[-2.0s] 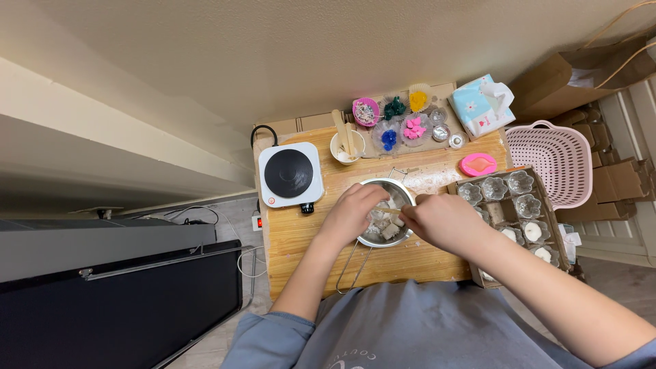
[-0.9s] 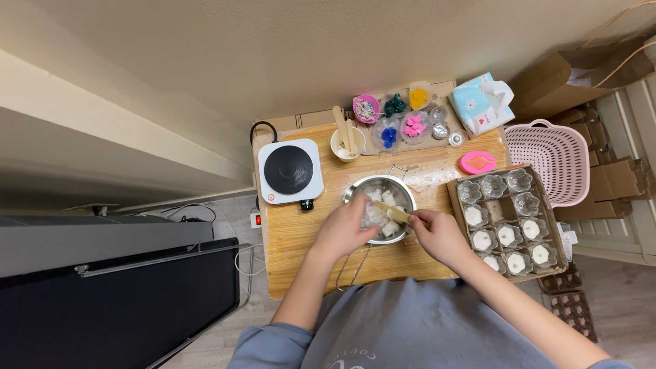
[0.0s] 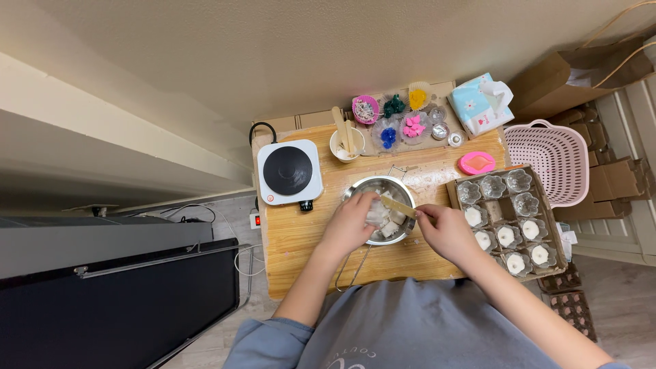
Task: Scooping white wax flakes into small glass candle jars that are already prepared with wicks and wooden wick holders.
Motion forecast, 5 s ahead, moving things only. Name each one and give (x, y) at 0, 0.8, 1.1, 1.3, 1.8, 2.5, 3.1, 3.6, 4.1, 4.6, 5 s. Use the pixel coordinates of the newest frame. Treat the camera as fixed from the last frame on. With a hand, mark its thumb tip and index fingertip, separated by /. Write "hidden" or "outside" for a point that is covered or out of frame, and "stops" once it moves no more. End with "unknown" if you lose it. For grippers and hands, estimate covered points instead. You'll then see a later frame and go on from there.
flat wooden craft stick: (402, 208) (393, 219) (395, 211) (393, 216) (393, 220) (396, 219) (395, 225) (387, 216) (386, 219) (389, 215) (403, 225)
flower-shaped glass candle jar: (376, 213) (374, 217) (373, 214) (373, 217) (374, 222) (374, 225) (373, 226) (361, 217) (364, 217) (368, 216) (360, 205)
left hand: (378, 226)/(377, 199) (384, 226)/(372, 200) (383, 229)/(376, 203) (382, 233)/(379, 213) (379, 240)/(381, 219) (376, 245)/(380, 221) (371, 245)/(373, 210) (360, 235)/(382, 211) (353, 239)/(379, 223) (355, 231)/(379, 213) (347, 217)/(369, 198)
right hand: (418, 214)/(417, 213) (415, 226)/(419, 231) (417, 225)/(423, 223) (415, 234)/(417, 225) (416, 232)/(418, 224) (420, 237)/(426, 229) (420, 244)/(422, 231) (430, 241)/(405, 217) (409, 232)/(414, 222) (409, 221)/(400, 211) (419, 231)/(419, 223)

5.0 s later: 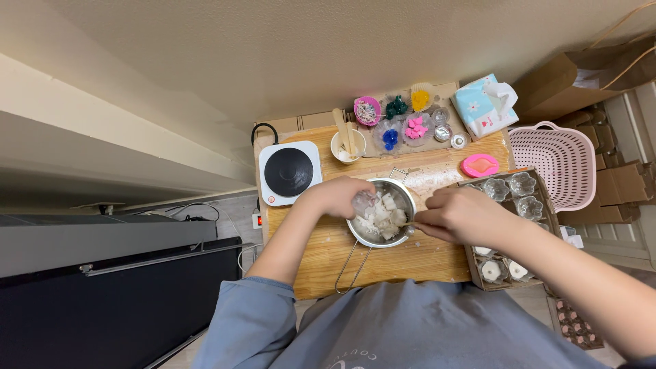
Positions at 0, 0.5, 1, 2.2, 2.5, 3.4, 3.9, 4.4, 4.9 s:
flat wooden craft stick: (406, 223) (392, 209) (391, 215) (388, 219) (392, 223) (388, 219) (408, 219) stops
flower-shaped glass candle jar: (364, 203) (371, 205) (372, 208) (372, 213) (363, 206) (362, 210) (364, 211) (369, 207) (361, 202)
left hand: (351, 215)/(373, 196) (354, 218)/(384, 204) (356, 215)/(379, 204) (346, 227)/(377, 215) (343, 218)/(362, 213) (338, 220)/(359, 217) (366, 234)/(380, 208) (385, 228)/(383, 200) (374, 219)/(366, 192)
right hand: (422, 229)/(423, 221) (406, 220)/(407, 210) (407, 223)/(405, 214) (401, 225)/(412, 219) (411, 228)/(417, 222) (414, 224)/(415, 218) (417, 225)/(423, 221) (419, 236)/(426, 234) (422, 234)/(430, 239)

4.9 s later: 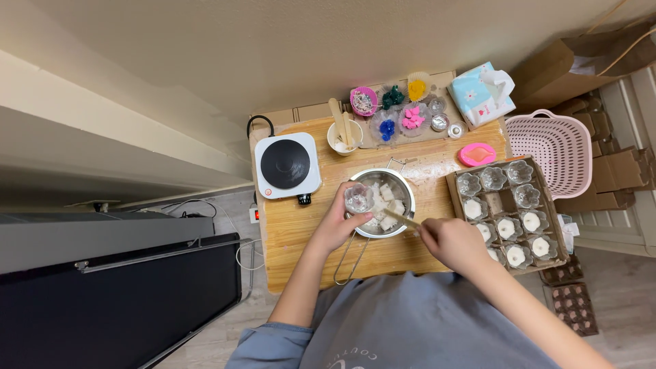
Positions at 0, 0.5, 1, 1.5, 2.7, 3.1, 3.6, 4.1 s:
flat wooden craft stick: (404, 219) (455, 202) (511, 208) (513, 215) (487, 214) (483, 214) stops
flower-shaped glass candle jar: (359, 199) (424, 204) (502, 199) (508, 204) (527, 217) stops
left hand: (371, 215)/(363, 189) (421, 222)/(414, 184) (480, 212)/(480, 185) (475, 218)/(476, 189) (407, 233)/(405, 231) (407, 234)/(405, 235) (409, 213)/(405, 211) (383, 206)/(387, 202)
right hand: (420, 229)/(428, 235) (472, 222)/(462, 227) (521, 232)/(509, 233) (527, 239)/(514, 241) (508, 235)/(497, 240) (504, 234)/(491, 239) stops

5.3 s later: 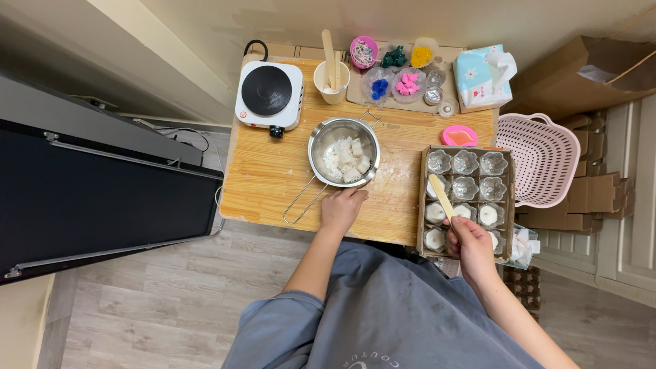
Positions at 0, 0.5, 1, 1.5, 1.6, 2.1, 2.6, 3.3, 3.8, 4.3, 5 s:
flat wooden craft stick: (443, 199) (444, 199) (464, 195) (474, 199) (472, 199) (472, 203) (468, 201) (422, 170) (373, 166) (363, 176) (360, 171)
flower-shaped glass candle jar: (436, 187) (436, 187) (436, 187) (436, 187) (436, 187) (430, 192) (430, 192) (385, 182) (341, 159) (334, 159) (341, 163)
left hand: (365, 196)/(364, 195) (375, 202)/(372, 200) (350, 156)/(341, 157) (361, 159)/(364, 139) (390, 174)/(397, 151) (410, 198)/(433, 181) (411, 202)/(425, 183) (405, 200)/(394, 170) (357, 177)/(352, 151) (338, 169)/(346, 150) (342, 170)/(350, 153)
right hand: (456, 220)/(445, 224) (456, 221)/(445, 225) (476, 220)/(464, 222) (484, 223)/(472, 225) (483, 223)/(471, 225) (482, 227)/(470, 229) (478, 225)/(467, 226) (428, 199)/(417, 202) (391, 183)/(394, 189) (380, 193)/(383, 187) (375, 189)/(370, 180)

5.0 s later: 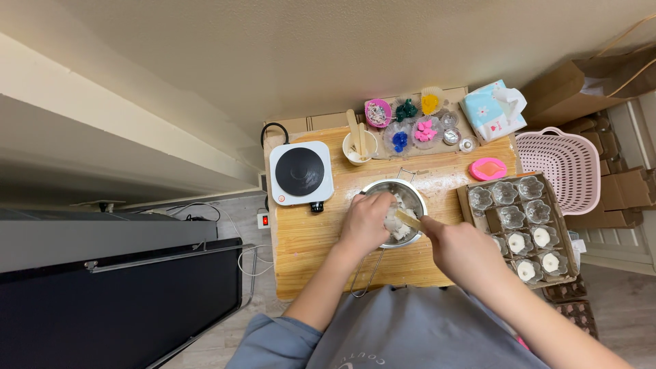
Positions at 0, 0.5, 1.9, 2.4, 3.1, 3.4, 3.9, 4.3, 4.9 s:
flat wooden craft stick: (410, 220) (406, 221) (395, 210) (395, 209) (395, 197) (397, 205) stops
flower-shaped glass candle jar: (395, 220) (390, 223) (381, 210) (382, 211) (377, 201) (383, 205) (383, 212) stops
left hand: (386, 219)/(391, 203) (394, 224)/(393, 209) (389, 217)/(387, 198) (379, 220)/(386, 202) (378, 209)/(376, 191) (378, 211)/(379, 191) (387, 218)/(387, 199) (385, 215)/(382, 195) (387, 218)/(390, 199)
right hand: (433, 236)/(422, 226) (423, 230)/(416, 220) (409, 218)/(402, 210) (406, 216)/(403, 215) (422, 215)/(411, 200) (428, 220)/(412, 196) (410, 219)/(400, 214) (406, 217)/(396, 222) (425, 221)/(408, 205)

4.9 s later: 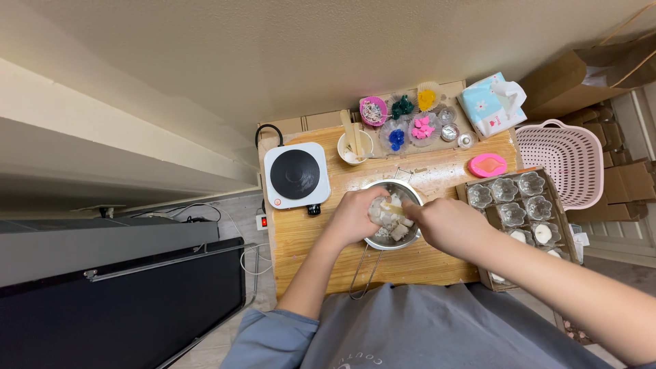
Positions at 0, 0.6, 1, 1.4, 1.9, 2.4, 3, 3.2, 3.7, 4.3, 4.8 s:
flat wooden craft stick: (395, 209) (393, 203) (396, 208) (395, 205) (392, 215) (397, 223) (405, 219) (407, 220) (411, 208) (404, 215) (399, 220)
left hand: (384, 219)/(387, 200) (387, 217)/(385, 194) (388, 222)/(390, 203) (385, 221)/(388, 202) (377, 220)/(384, 200) (372, 217)/(382, 207) (364, 221)/(372, 200) (371, 224)/(378, 197) (376, 223)/(376, 196) (380, 230)/(382, 211) (373, 220)/(378, 197)
right hand: (424, 222)/(406, 205) (425, 221)/(412, 201) (429, 216)/(403, 203) (427, 219)/(412, 198) (414, 224)/(403, 222) (405, 226)/(396, 230) (425, 226)/(425, 222) (420, 228)/(427, 226) (425, 221)/(422, 201) (416, 231)/(402, 217) (410, 230)/(419, 230)

